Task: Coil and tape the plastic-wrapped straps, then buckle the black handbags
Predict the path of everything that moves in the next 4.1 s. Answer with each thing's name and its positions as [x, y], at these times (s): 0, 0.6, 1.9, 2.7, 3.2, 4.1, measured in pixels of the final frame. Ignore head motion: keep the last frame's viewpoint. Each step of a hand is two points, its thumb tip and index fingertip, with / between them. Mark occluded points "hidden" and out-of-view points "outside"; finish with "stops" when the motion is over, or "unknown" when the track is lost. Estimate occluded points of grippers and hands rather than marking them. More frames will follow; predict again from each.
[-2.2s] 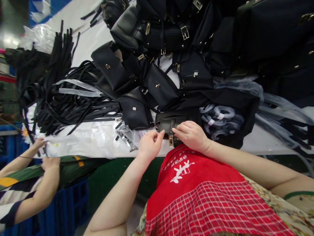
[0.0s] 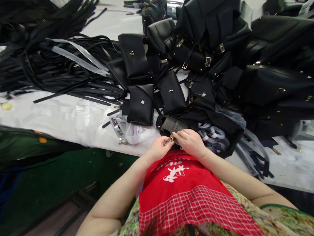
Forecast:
black handbag with gold buckle: [175, 127] [175, 127] [174, 130] [175, 124] [177, 115] [198, 114]
left hand: [175, 142]/[173, 146] [168, 135]/[170, 143] [172, 146]/[169, 144] [148, 129]/[149, 134] [140, 131]/[144, 135] [140, 135]/[145, 138]
right hand: [176, 140]/[173, 135] [174, 144]/[174, 148] [174, 132]/[165, 140] [196, 107]/[183, 109] [174, 130]/[173, 124] [206, 118]/[204, 111]

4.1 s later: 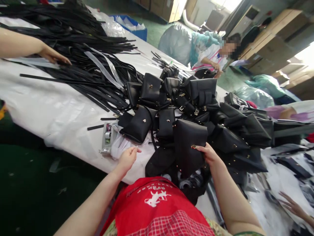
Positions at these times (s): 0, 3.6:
black handbag with gold buckle: [189, 144] [164, 162]
right hand: [195, 148]/[194, 143] [144, 166]/[142, 164]

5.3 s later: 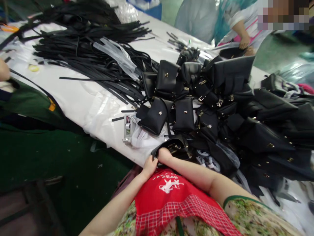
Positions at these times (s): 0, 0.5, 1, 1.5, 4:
black handbag with gold buckle: [173, 150] [170, 149] [168, 154] [171, 153] [166, 156]
right hand: [158, 158]/[158, 158] [151, 158]/[150, 157] [157, 161]/[156, 159] [157, 157]/[158, 157] [162, 164]/[158, 152]

